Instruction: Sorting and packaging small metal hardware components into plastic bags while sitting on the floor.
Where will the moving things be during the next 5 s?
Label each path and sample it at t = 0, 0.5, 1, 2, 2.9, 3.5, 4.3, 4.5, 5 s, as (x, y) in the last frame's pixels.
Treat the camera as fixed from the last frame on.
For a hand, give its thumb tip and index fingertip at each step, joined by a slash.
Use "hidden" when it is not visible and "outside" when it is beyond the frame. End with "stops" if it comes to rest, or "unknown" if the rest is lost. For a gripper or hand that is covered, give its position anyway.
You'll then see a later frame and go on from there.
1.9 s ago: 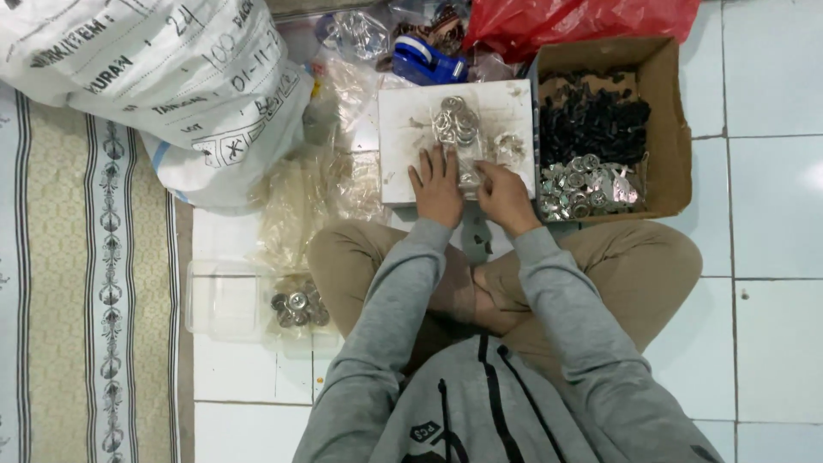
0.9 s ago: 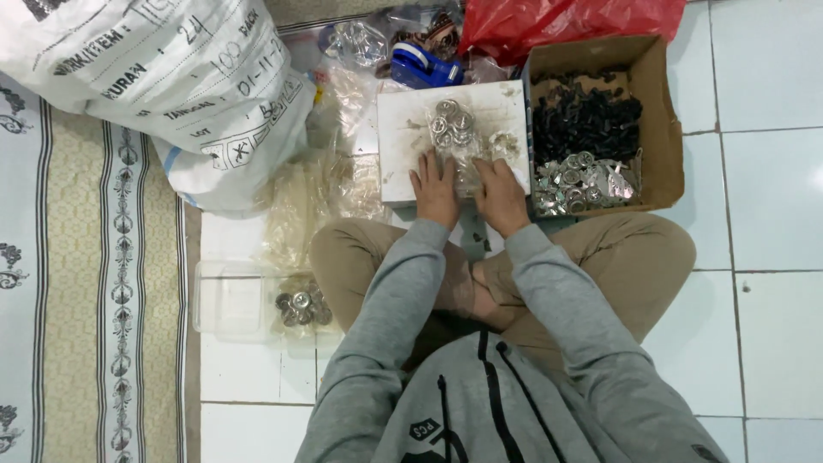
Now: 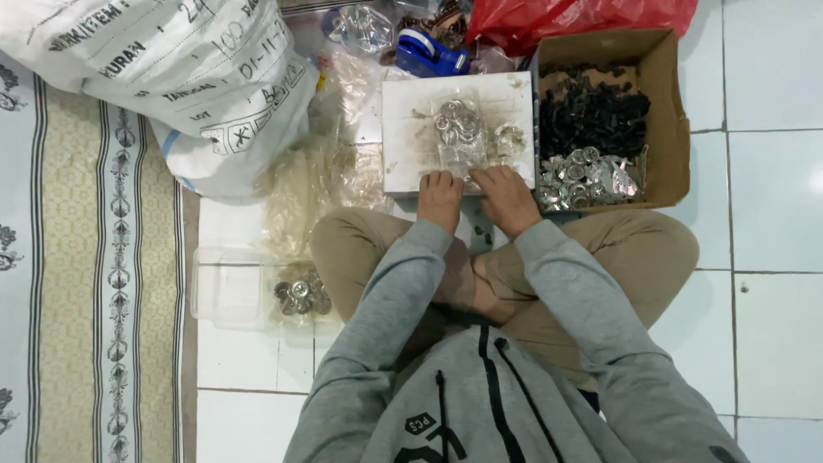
left hand: (456, 189)/(458, 187) (461, 189)/(460, 183) (465, 190)/(459, 188) (464, 199)/(461, 195) (456, 193)/(458, 153) (451, 204)/(455, 203) (459, 189)/(455, 178) (450, 170)/(450, 172) (471, 172)/(470, 162)
right hand: (484, 196)/(471, 172) (491, 182)/(480, 170) (486, 181)/(491, 175) (488, 182)/(491, 174) (487, 201)/(493, 178) (478, 199)/(470, 194) (470, 178)/(470, 176) (472, 165)/(474, 160) (476, 160)/(483, 150)

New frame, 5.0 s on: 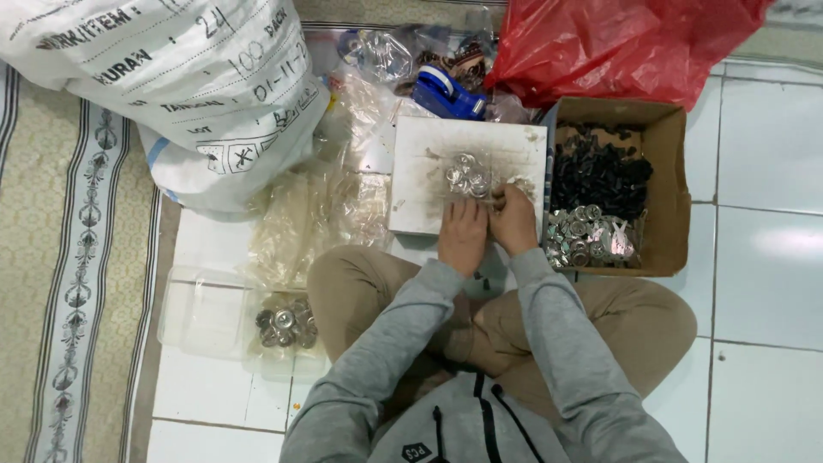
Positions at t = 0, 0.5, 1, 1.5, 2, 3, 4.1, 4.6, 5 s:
clear plastic bag of round metal parts: (468, 177) (471, 175) (469, 177) (468, 175) (466, 176) (464, 176) (460, 181) (470, 183) (487, 195)
strip of clear tape: hidden hidden hidden (479, 98) (492, 100) (515, 158) (474, 185) hidden hidden
left hand: (483, 217)/(482, 207) (495, 233)/(487, 205) (494, 230)/(487, 205) (491, 228)/(486, 204) (492, 227)/(487, 203) (487, 236)/(480, 209) (450, 238)/(444, 210) (478, 220)/(476, 217) (481, 207)/(487, 202)
right hand: (487, 204)/(495, 194) (498, 112)/(496, 104) (467, 99)/(471, 100) (475, 94)/(476, 95) (493, 108)/(496, 96) (513, 162)/(511, 152) (474, 200)/(478, 191) (523, 214)/(524, 205) (506, 221)/(515, 168)

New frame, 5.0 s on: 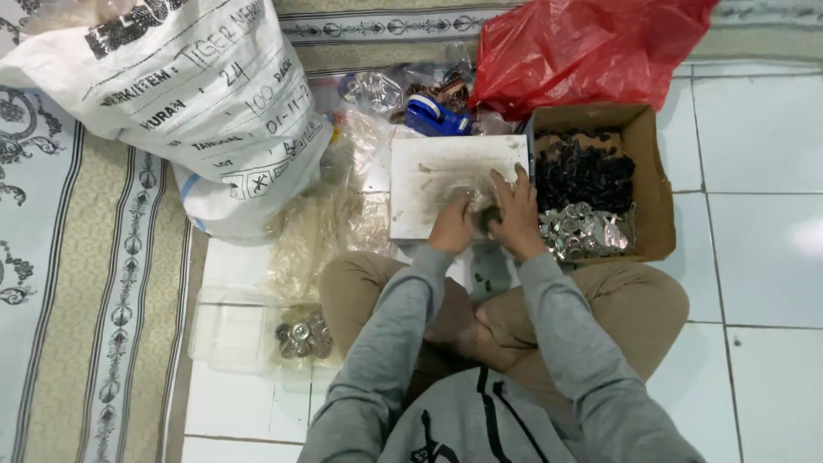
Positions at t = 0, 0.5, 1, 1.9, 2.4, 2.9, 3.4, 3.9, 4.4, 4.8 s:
clear plastic bag of round metal parts: (473, 198) (471, 206) (473, 212) (470, 209) (470, 208) (456, 200) (308, 320) (308, 341) (316, 335) (295, 340)
left hand: (469, 209)/(475, 205) (441, 185)/(450, 191) (457, 201)/(452, 195) (473, 227)/(462, 194) (447, 209)/(436, 197) (427, 209)/(424, 203) (279, 351)/(260, 338) (334, 342)/(311, 331) (351, 342)/(338, 324) (330, 291)/(319, 274)
right hand: (493, 219)/(494, 170) (493, 200)/(497, 197) (497, 200)/(500, 190) (457, 232)/(472, 197) (490, 202)/(500, 191) (477, 184)/(478, 182) (309, 299)/(305, 293) (310, 316)/(300, 294) (374, 334)/(376, 284) (425, 334)/(431, 283)

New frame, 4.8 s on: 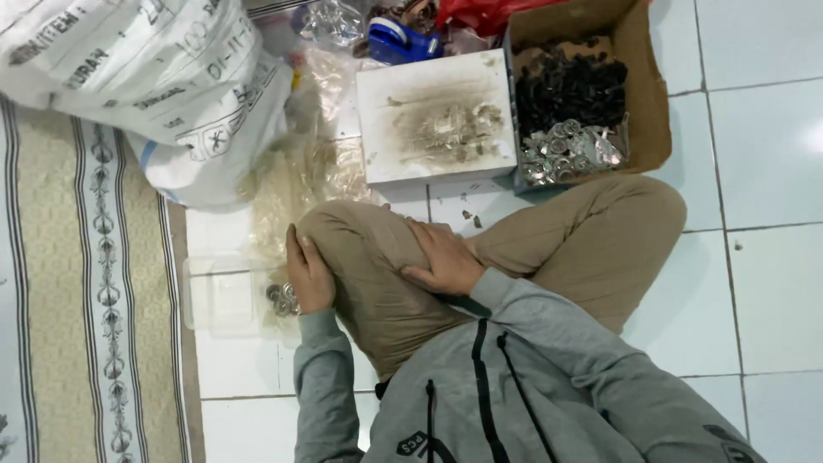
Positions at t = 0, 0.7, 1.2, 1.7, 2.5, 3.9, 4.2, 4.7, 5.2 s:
bunch of round silver metal parts: hidden (574, 146) (575, 150) (568, 149) (464, 119) (452, 116) stops
bunch of round silver metal parts: hidden hidden hidden hidden hidden (557, 152) (557, 152) (573, 133) (535, 138)
left hand: (300, 239)/(288, 225) (554, 162)/(564, 146) (561, 157)/(567, 155) (562, 163)/(566, 163) (466, 117)/(464, 107) (545, 168)/(547, 161) (549, 168)/(551, 165) (571, 132)/(571, 136) (536, 141)/(536, 138)
right hand: (405, 271)/(406, 220) (591, 161)/(593, 149) (584, 161)/(587, 159) (579, 165)/(579, 161) (485, 111)/(481, 109) (580, 165)/(569, 159) (578, 173)/(564, 163) (588, 129)/(587, 124) (546, 145)/(548, 139)

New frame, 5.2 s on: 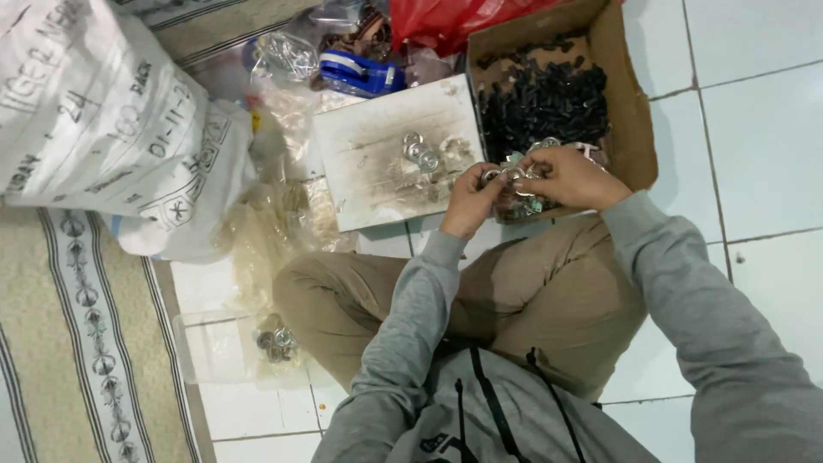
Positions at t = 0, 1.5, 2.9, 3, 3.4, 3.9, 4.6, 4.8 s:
bunch of round silver metal parts: (508, 174) (406, 164) stops
bunch of round silver metal parts: hidden hidden (547, 149) (545, 143) (551, 141) (561, 150) (544, 126) (545, 127)
left hand: (509, 178)/(509, 173) (461, 178)/(463, 158) (540, 153)/(538, 147) (544, 148)/(543, 141) (543, 144)/(544, 135) (538, 182)/(532, 160) (539, 124)/(540, 120) (542, 130)/(541, 120)
right hand: (516, 188)/(520, 177) (545, 122)/(545, 107) (554, 146)/(552, 139) (553, 145)/(553, 134) (555, 145)/(561, 139) (571, 147)/(577, 145) (563, 122)/(558, 115) (557, 127)/(552, 115)

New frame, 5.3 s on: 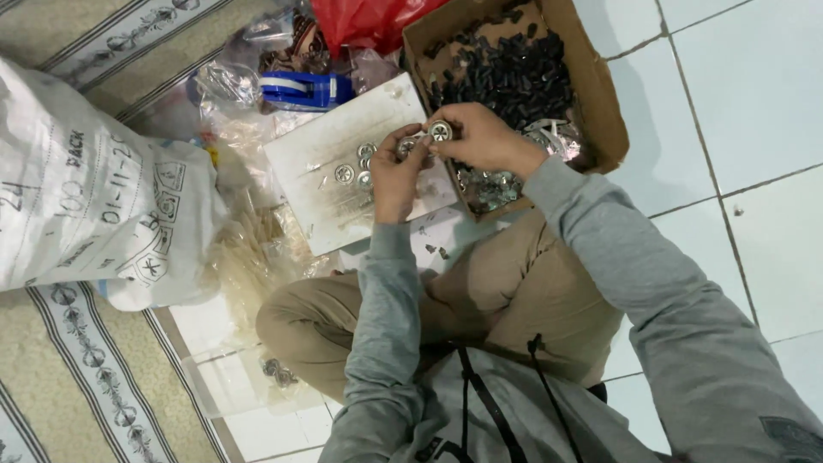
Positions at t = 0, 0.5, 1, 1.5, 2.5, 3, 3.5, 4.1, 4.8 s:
bunch of round silver metal parts: (428, 136) (369, 148) (370, 153) stops
small flat metal piece: hidden hidden hidden hidden (580, 130) (577, 133) (437, 263) (435, 271) (433, 279)
left hand: (428, 138)/(417, 124) (361, 156)/(344, 138) (345, 171)/(329, 149) (388, 171)/(364, 142) (486, 187)/(497, 163) (477, 215)/(482, 212) (448, 257)/(445, 256) (461, 278)/(436, 268) (267, 347)/(260, 341)
right hand: (431, 149)/(425, 129) (380, 148)/(371, 131) (388, 152)/(367, 126) (387, 152)/(370, 133) (580, 138)/(579, 130) (577, 144)/(576, 129) (438, 267)/(438, 259) (474, 298)/(518, 277) (440, 301)/(438, 279)

